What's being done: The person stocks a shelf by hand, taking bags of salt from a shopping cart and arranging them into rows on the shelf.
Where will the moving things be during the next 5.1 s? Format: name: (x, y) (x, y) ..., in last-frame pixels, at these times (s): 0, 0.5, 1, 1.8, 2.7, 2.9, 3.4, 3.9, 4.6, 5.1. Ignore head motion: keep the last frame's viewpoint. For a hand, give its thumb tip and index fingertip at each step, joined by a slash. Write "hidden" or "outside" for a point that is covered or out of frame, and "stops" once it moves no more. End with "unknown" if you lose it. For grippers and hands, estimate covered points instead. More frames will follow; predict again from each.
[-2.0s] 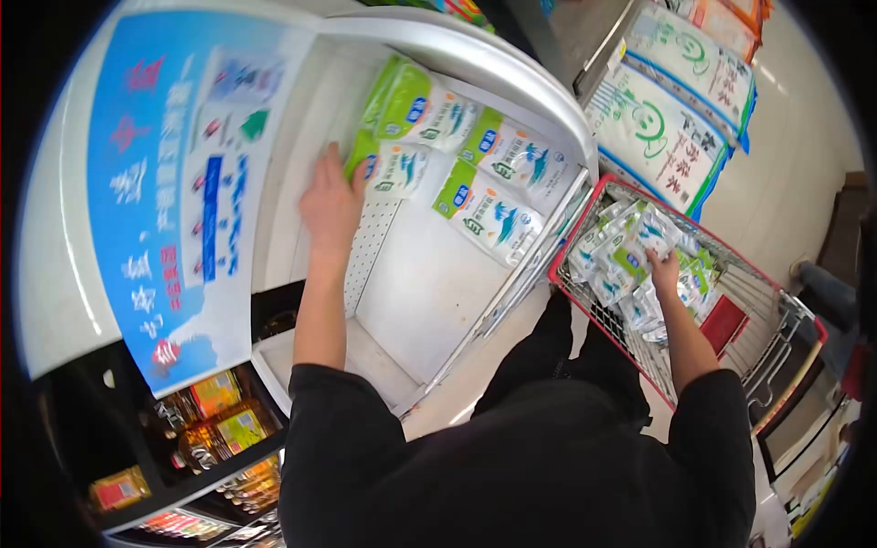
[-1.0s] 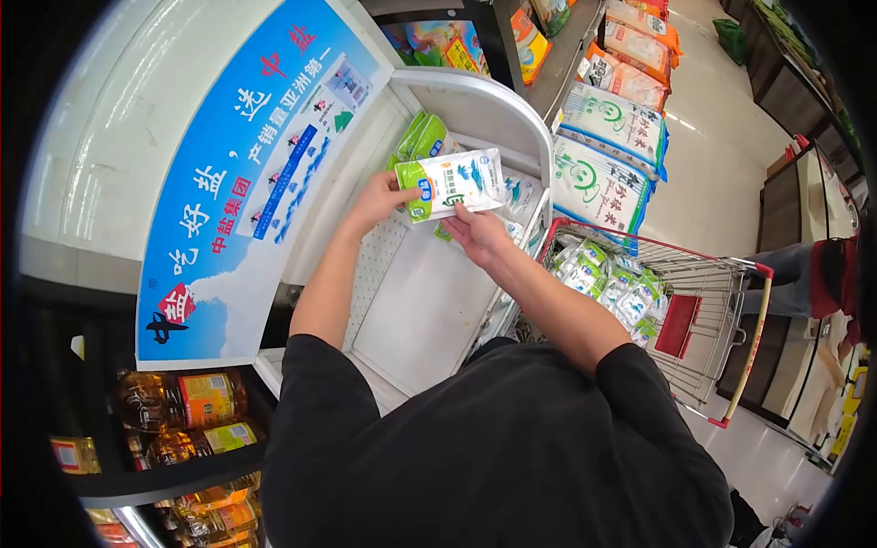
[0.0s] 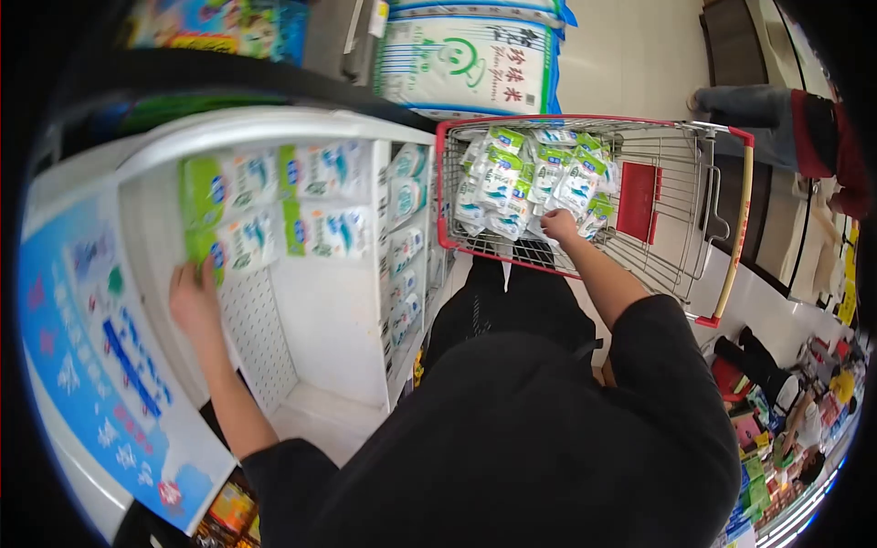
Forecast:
green and white salt bag: (236, 244) (232, 248) (221, 255) (193, 304) hidden hidden hidden hidden hidden hidden
green and white salt bag: (499, 178) (507, 173) (508, 196) (306, 284) (242, 246) stops
left hand: (207, 258)/(195, 265) (205, 257)/(196, 271) (204, 261)/(192, 275) (257, 293)/(258, 268) (216, 257)/(204, 260) (222, 257)/(208, 261) (200, 254)/(195, 253) (209, 262)/(190, 258) (473, 327)/(473, 304) (534, 243)/(523, 235)
right hand: (541, 220)/(542, 221) (495, 180)/(517, 184) (512, 195)/(521, 185) (300, 310)/(297, 283) (390, 256)/(388, 231) (468, 253)/(467, 233) (518, 255)/(518, 241) (525, 260)/(527, 253) (565, 273)/(568, 268) (591, 213)/(602, 211)

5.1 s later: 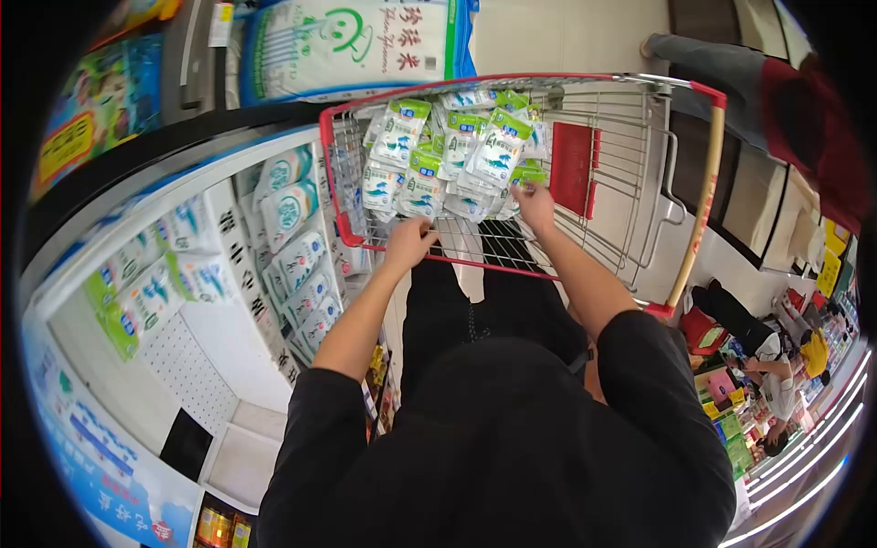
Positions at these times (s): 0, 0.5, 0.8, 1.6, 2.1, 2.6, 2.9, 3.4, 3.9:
green and white salt bag: (460, 144) (470, 136) (447, 154) (225, 331) (228, 327) stops
green and white salt bag: (499, 148) (502, 134) (489, 141) (365, 327) (309, 346) (272, 380) (230, 425) (172, 389) (162, 357)
green and white salt bag: hidden (487, 174) (483, 183) (361, 354) (315, 362) (278, 390) (235, 430) (244, 390) (280, 386)
left hand: (438, 236)/(427, 227) (492, 156)/(464, 147) (477, 165)/(461, 157) (209, 352)/(210, 336) (209, 354)/(207, 351) (226, 334)/(188, 342) (230, 433)/(231, 393) (192, 384)/(183, 377) (177, 354)/(174, 352)
right hand: (511, 189)/(527, 184) (486, 156)/(499, 152) (488, 170)/(495, 154) (395, 364)/(380, 297) (348, 379)/(332, 323) (319, 406)/(292, 350) (274, 428)/(241, 385) (295, 402)/(266, 372) (328, 397)/(307, 372)

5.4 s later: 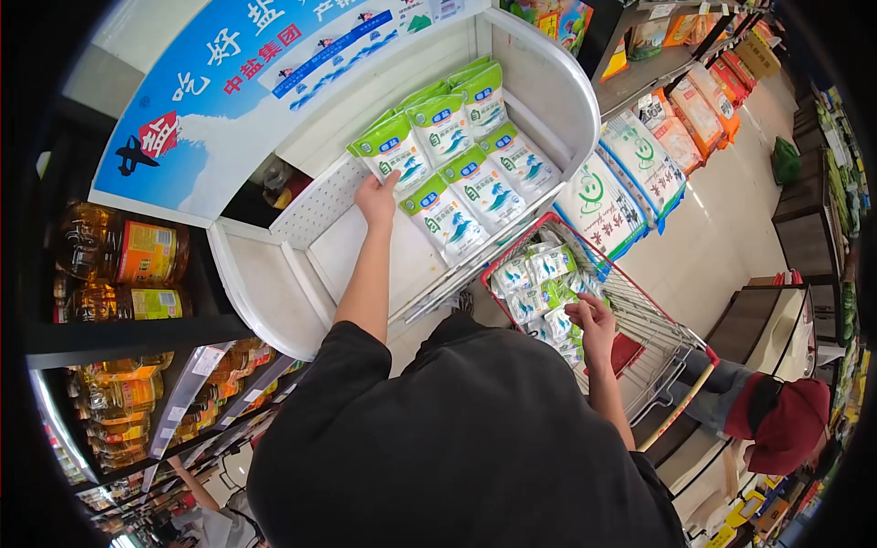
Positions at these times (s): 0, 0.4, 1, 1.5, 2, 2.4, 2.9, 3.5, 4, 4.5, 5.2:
green and white salt bag: hidden hidden (572, 310) (567, 309) (578, 295) (548, 266) (401, 159) stops
left hand: (396, 173)/(391, 170) (395, 177)/(387, 180) (496, 250)/(491, 238) (481, 248)/(484, 236) (495, 266)/(497, 250) (521, 263)/(524, 246) (406, 168)/(393, 165) (404, 168)/(381, 178) (412, 184)/(388, 200) (511, 261)/(501, 253) (498, 259)/(494, 251)
right hand: (582, 301)/(577, 296) (574, 306)/(571, 300) (576, 324)/(573, 327) (545, 300)/(561, 289) (569, 311)/(573, 297) (565, 296)/(577, 268) (569, 321)/(583, 298) (564, 335)/(575, 318) (562, 335)/(570, 322) (574, 348)/(581, 342) (595, 320)/(588, 337)

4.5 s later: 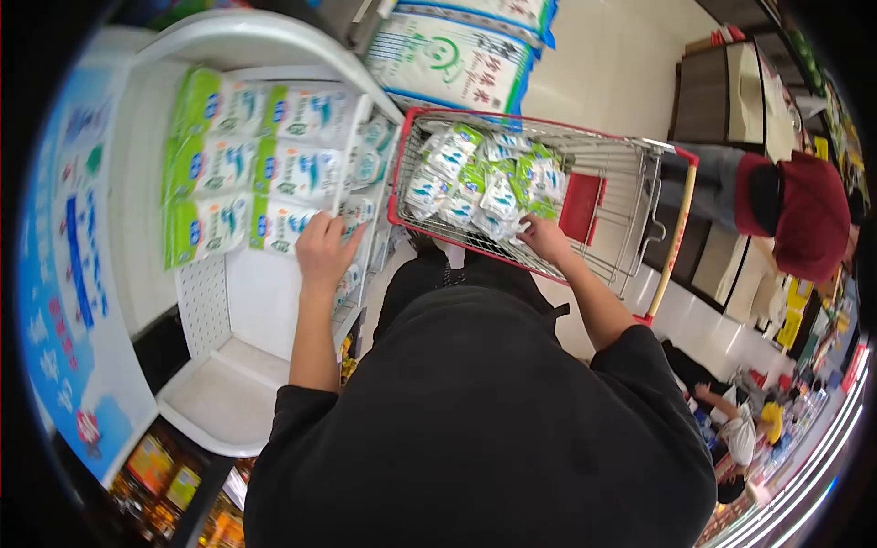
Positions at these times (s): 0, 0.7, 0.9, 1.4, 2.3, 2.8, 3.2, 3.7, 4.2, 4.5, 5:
green and white salt bag: hidden (535, 186) (534, 179) (501, 189) (264, 299) (284, 274) (280, 280) stops
green and white salt bag: hidden (546, 188) (547, 179) (514, 170) (404, 250) (442, 238) (378, 240) (332, 271) (337, 287) (296, 294) (287, 311)
left hand: (362, 228)/(343, 232) (359, 225)/(346, 223) (359, 222)/(349, 220) (358, 225)/(348, 220) (222, 314)/(209, 309) (286, 274)/(246, 275) (294, 279)/(246, 280) (316, 329)/(303, 309) (283, 324)/(282, 309) (260, 336)/(256, 326) (262, 328)/(244, 335)
right hand: (519, 235)/(523, 222) (537, 174)/(543, 193) (537, 169)/(541, 179) (506, 180)/(502, 174) (387, 237)/(391, 221) (433, 221)/(434, 208) (363, 227)/(361, 217) (332, 277)/(327, 257) (345, 327)/(345, 310) (336, 333)/(336, 319) (405, 270)/(403, 258)

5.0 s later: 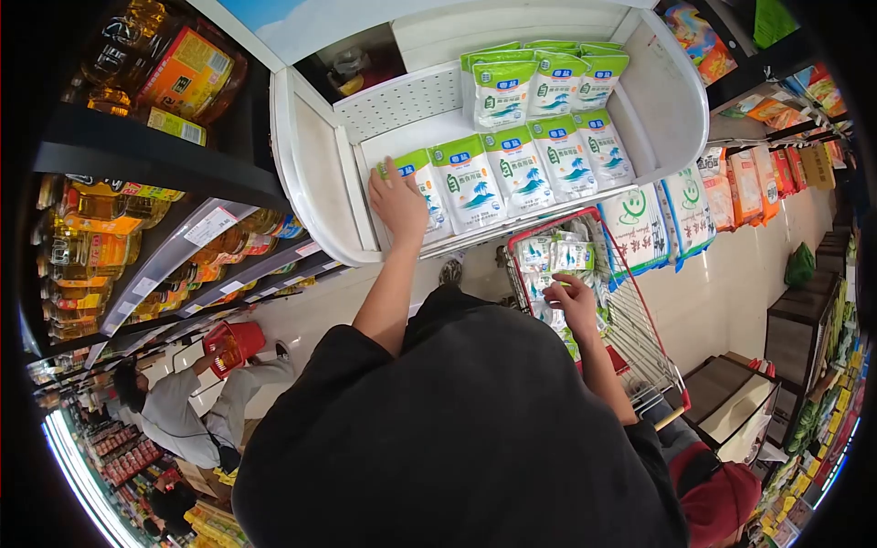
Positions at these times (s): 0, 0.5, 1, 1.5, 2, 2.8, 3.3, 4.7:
green and white salt bag: hidden hidden hidden (547, 316) (563, 313) (595, 322) (565, 244) (434, 91)
green and white salt bag: hidden hidden hidden (562, 311) (580, 309) (605, 319) (622, 244) (597, 243)
green and white salt bag: hidden hidden hidden (561, 313) (577, 310) (605, 321) (614, 292) (595, 298)
left hand: (407, 179)/(387, 161) (474, 220)/(460, 180) (487, 241)/(496, 195) (473, 236)/(489, 193) (475, 236)/(492, 193) (497, 242)/(496, 193) (573, 249)/(583, 237) (424, 99)/(413, 103)
right hand: (554, 284)/(552, 276) (563, 328)/(562, 329) (568, 327)/(565, 331) (548, 309)/(551, 323) (567, 308)/(567, 319) (588, 340)/(599, 341) (587, 320)/(598, 305) (585, 325)/(594, 307)

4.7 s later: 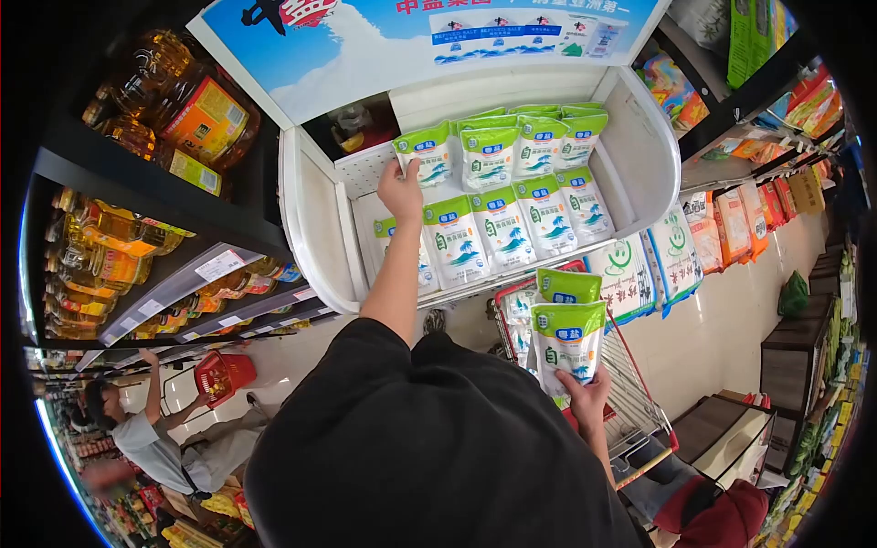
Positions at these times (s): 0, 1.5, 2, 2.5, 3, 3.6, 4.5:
green and white salt bag: (567, 299) (433, 164) (430, 165) (433, 166) (433, 166) hidden hidden
green and white salt bag: (569, 348) (575, 336) (554, 336) (534, 291) (469, 207) (433, 170) (434, 164)
left hand: (417, 162)/(407, 164) (428, 178)/(418, 175) (427, 175)/(405, 177) (526, 316)/(531, 291) (465, 219)/(456, 198) (432, 183)/(410, 186) (463, 207)/(452, 204)
right hand: (559, 373)/(568, 357) (567, 363)/(572, 354) (549, 363)/(553, 354) (534, 328)/(539, 314) (557, 314)/(566, 300) (553, 364)/(558, 354) (543, 368)/(547, 363)

